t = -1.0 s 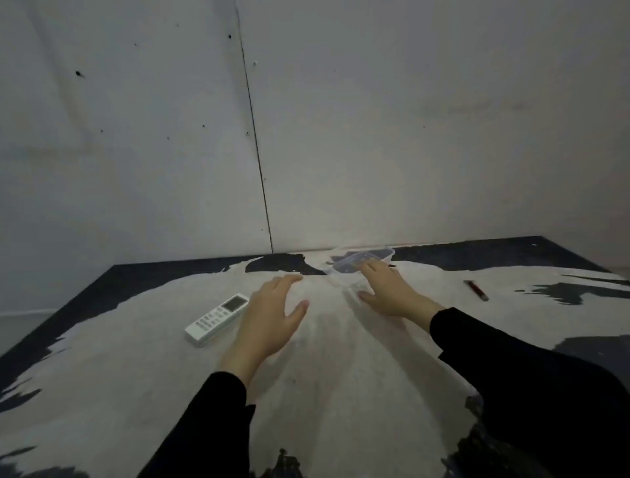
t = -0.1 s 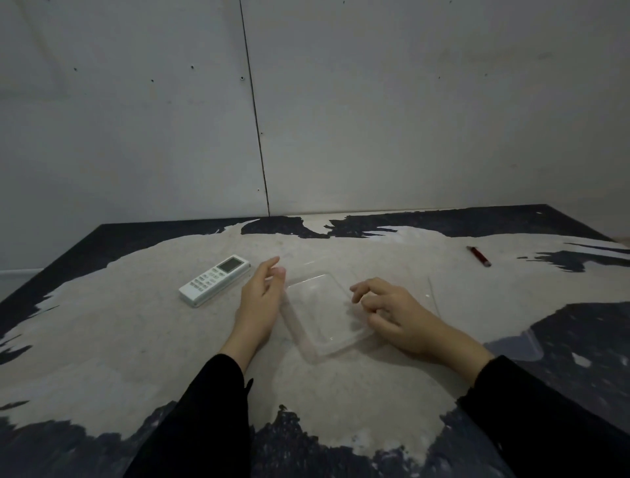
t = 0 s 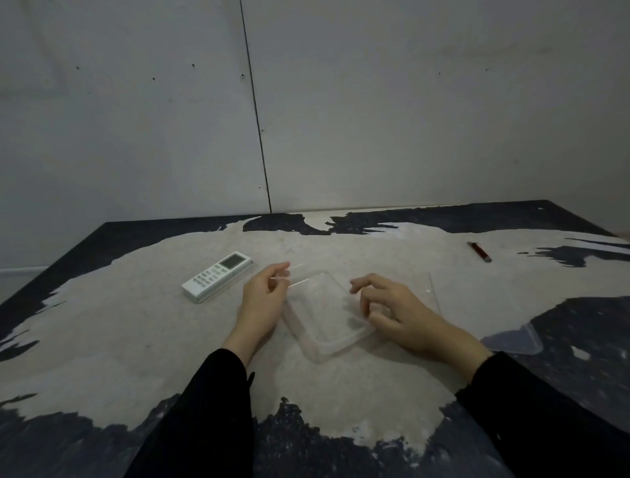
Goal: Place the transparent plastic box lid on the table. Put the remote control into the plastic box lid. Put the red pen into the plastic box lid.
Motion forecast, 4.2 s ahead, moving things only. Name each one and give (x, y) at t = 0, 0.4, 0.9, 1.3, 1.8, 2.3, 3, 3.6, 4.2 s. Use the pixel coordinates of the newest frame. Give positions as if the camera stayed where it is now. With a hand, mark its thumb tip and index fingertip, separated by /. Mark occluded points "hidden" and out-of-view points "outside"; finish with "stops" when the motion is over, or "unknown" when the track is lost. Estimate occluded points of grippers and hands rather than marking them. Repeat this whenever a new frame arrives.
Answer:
clear plastic box: (330, 309) (345, 306) (342, 300) stops
white remote control: (217, 276) (217, 276) (217, 277) (273, 255) (333, 296) (340, 300) (343, 309) stops
short red pen: (480, 252) (480, 252) (480, 252) (480, 252) (480, 252) (463, 246) (437, 238) (339, 274) (343, 284)
left hand: (287, 279)/(291, 263) (292, 289)/(295, 277) (227, 285)/(211, 264) (266, 268)/(263, 249) (319, 302)/(328, 286) (322, 296)/(330, 295) (328, 295)/(338, 294) (315, 281)/(322, 279) (308, 274)/(315, 277)
right hand: (371, 311)/(369, 319) (391, 270)/(395, 268) (384, 285)/(384, 261) (386, 283)/(384, 260) (389, 286)/(383, 260) (464, 251)/(466, 243) (445, 240)/(442, 240) (349, 265)/(346, 264) (357, 273)/(354, 275)

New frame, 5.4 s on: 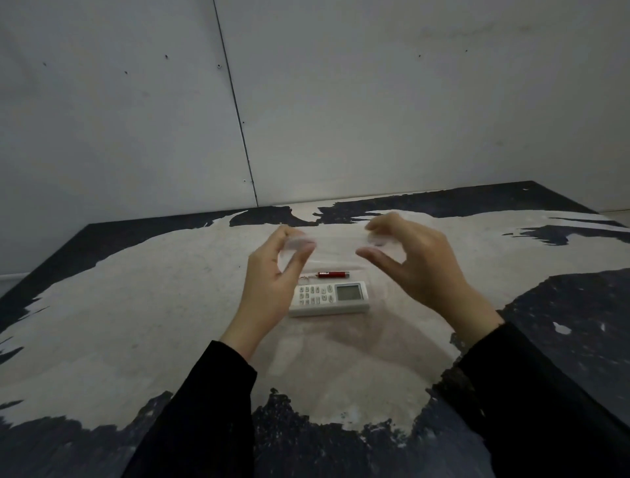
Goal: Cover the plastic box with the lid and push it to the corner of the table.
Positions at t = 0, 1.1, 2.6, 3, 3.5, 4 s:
clear plastic box: (328, 289) (327, 290) (325, 292) (329, 287) (365, 271) (458, 210)
clear plastic lid: (337, 242) (327, 280) (324, 279) (329, 277) (371, 261) (465, 196)
white remote control: (327, 297) (327, 297) (327, 297) (327, 297) (365, 276) (460, 215)
short red pen: (332, 275) (332, 275) hidden hidden hidden (457, 203)
left hand: (315, 242)/(312, 245) (289, 265)/(285, 251) (321, 268)/(319, 250) (314, 268)/(314, 250) (352, 262)/(342, 272) (454, 236)/(457, 214)
right hand: (359, 245)/(368, 229) (355, 268)/(364, 249) (321, 269)/(322, 252) (329, 258)/(334, 249) (380, 289)/(375, 266) (481, 226)/(483, 213)

